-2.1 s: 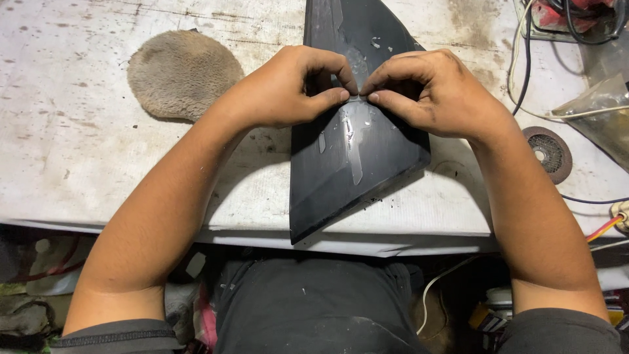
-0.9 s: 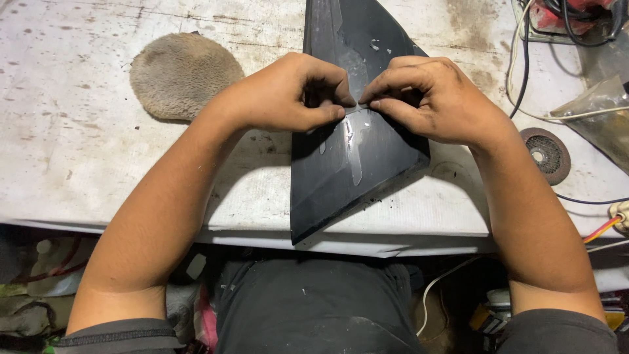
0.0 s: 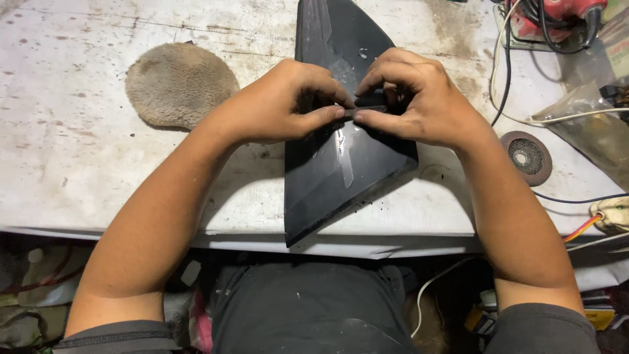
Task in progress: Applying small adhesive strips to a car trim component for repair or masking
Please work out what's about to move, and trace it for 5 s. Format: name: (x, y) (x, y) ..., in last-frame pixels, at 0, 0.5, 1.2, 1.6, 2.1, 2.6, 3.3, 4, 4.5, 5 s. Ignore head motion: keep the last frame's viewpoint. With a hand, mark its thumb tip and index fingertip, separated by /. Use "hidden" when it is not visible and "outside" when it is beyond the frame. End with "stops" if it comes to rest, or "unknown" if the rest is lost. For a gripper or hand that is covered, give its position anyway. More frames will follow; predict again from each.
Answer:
thin metal utility blade: (361, 111) (355, 95) (350, 105) (348, 108) (349, 114) (350, 109) (351, 114) (351, 108) (353, 103) (354, 108)
left hand: (343, 113)/(353, 111) (330, 94)/(338, 93) (332, 105)/(351, 100) (332, 111)/(348, 107) (331, 120)/(347, 112) (332, 107)/(355, 104) (331, 114)/(350, 113) (335, 108)/(351, 103) (338, 100)/(350, 95) (338, 104)/(349, 107)
right hand: (356, 117)/(359, 97) (374, 97)/(368, 80) (367, 101)/(355, 99) (364, 102)/(353, 100) (364, 109)/(353, 109) (369, 106)/(362, 106) (367, 110)/(358, 110) (370, 105)/(359, 104) (376, 102)/(361, 99) (372, 105)/(362, 107)

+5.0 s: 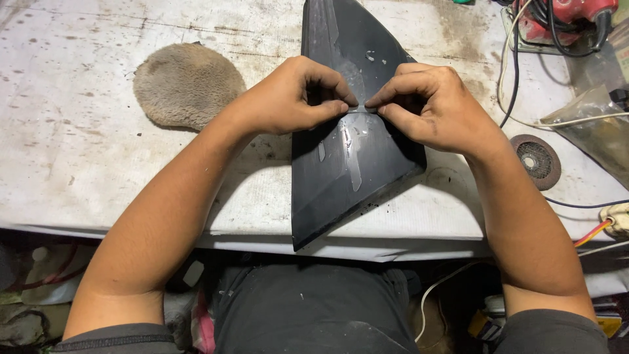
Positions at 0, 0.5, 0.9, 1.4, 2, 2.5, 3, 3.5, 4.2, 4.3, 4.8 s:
thin metal utility blade: (362, 110) (361, 114) (360, 111) (359, 113) (363, 107) (363, 110) (361, 109) (357, 114) (354, 109) (349, 106) (362, 102)
left hand: (346, 106)/(356, 109) (345, 112)/(354, 113) (344, 110)/(354, 113) (342, 117)/(347, 122) (348, 106)/(357, 105) (351, 103)/(355, 104) (350, 101)/(355, 103) (344, 108)/(353, 111) (363, 112)/(360, 107) (373, 132)/(365, 120) (329, 109)/(328, 107)
right hand: (380, 107)/(370, 109) (379, 111)/(368, 112) (381, 106)/(368, 108) (378, 104)/(363, 107) (386, 103)/(371, 102) (385, 115)/(378, 117) (385, 112)/(377, 115) (379, 117)/(373, 123) (375, 112)/(367, 106) (372, 112)/(366, 109) (390, 112)/(388, 105)

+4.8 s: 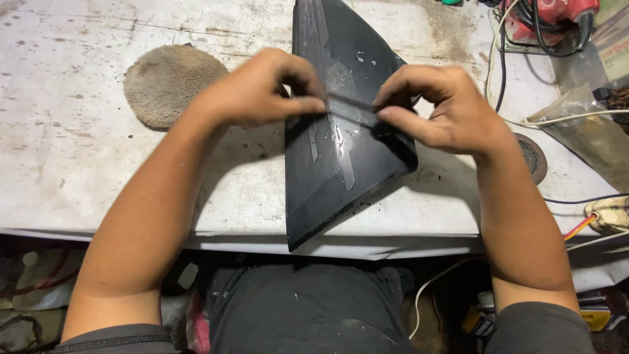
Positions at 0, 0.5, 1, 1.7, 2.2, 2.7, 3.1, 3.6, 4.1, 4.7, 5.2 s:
thin metal utility blade: (352, 102) (351, 108) (352, 110) (362, 113) (359, 116) (353, 114) (358, 113) (360, 116) (359, 117) (358, 119) (371, 117)
left hand: (320, 109)/(319, 108) (332, 108)/(341, 102) (335, 102)/(337, 102) (337, 146)/(348, 107) (337, 146)/(337, 118) (334, 120)/(345, 110) (346, 115)/(343, 110) (344, 142)/(334, 119) (345, 142)/(335, 121) (344, 142)/(329, 124) (339, 143)/(343, 106)
right hand: (380, 113)/(377, 106) (369, 109)/(365, 106) (374, 111)/(355, 108) (385, 116)/(358, 110) (389, 118)/(354, 112) (364, 111)/(349, 105) (373, 118)/(356, 109) (373, 121)/(356, 112) (374, 120)/(355, 112) (369, 122)/(354, 114) (388, 121)/(370, 112)

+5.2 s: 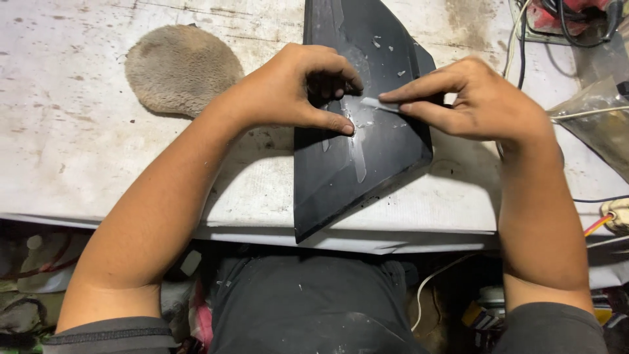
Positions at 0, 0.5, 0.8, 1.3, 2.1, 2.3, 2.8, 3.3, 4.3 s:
thin metal utility blade: (385, 106) (388, 102) (392, 118) (384, 118) (382, 113) (378, 112) (353, 120) (380, 105) (374, 111)
left hand: (351, 133)/(357, 93) (350, 135)/(368, 83) (351, 136)/(368, 84) (353, 136)/(368, 85) (352, 137)/(369, 83) (352, 137)/(369, 79) (344, 143)/(365, 62) (342, 144)/(368, 72) (341, 142)/(367, 77)
right hand: (403, 111)/(384, 100) (402, 118)/(384, 94) (408, 133)/(387, 114) (399, 128)/(379, 112) (402, 124)/(375, 111) (395, 119)/(371, 106) (370, 121)/(346, 115) (397, 111)/(376, 101) (389, 112)/(368, 105)

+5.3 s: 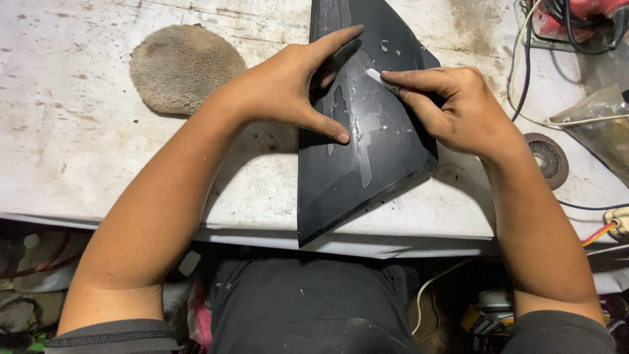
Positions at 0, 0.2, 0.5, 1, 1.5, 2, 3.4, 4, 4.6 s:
thin metal utility blade: (386, 85) (386, 86) (384, 105) (382, 99) (386, 107) (382, 114) (399, 113) (397, 114) (391, 113)
right hand: (403, 92)/(384, 77) (402, 94)/(383, 79) (401, 111)/(380, 99) (402, 103)/(377, 93) (406, 109)/(379, 100) (403, 117)/(372, 108) (417, 116)/(392, 106) (416, 117)/(389, 107) (413, 115)/(383, 106)

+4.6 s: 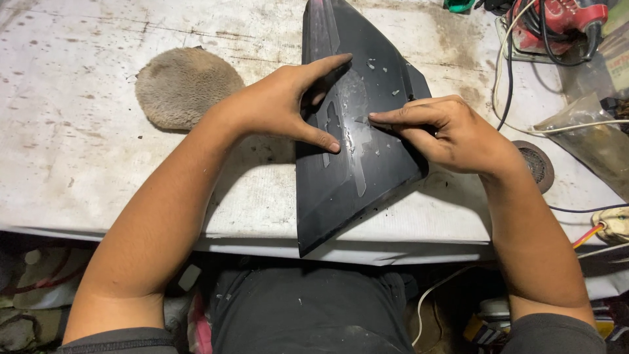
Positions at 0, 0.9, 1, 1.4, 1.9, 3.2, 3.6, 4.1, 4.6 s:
thin metal utility blade: (380, 125) (375, 125) (375, 126) (376, 128) (379, 131) (380, 126) (380, 125) (384, 139) (384, 124)
right hand: (401, 126)/(373, 119) (391, 130)/(366, 118) (394, 130)/(367, 120) (395, 134)/(369, 124) (396, 138)/(370, 126) (400, 129)/(373, 122) (399, 129)/(374, 121) (402, 140)/(377, 135) (402, 123)/(377, 119)

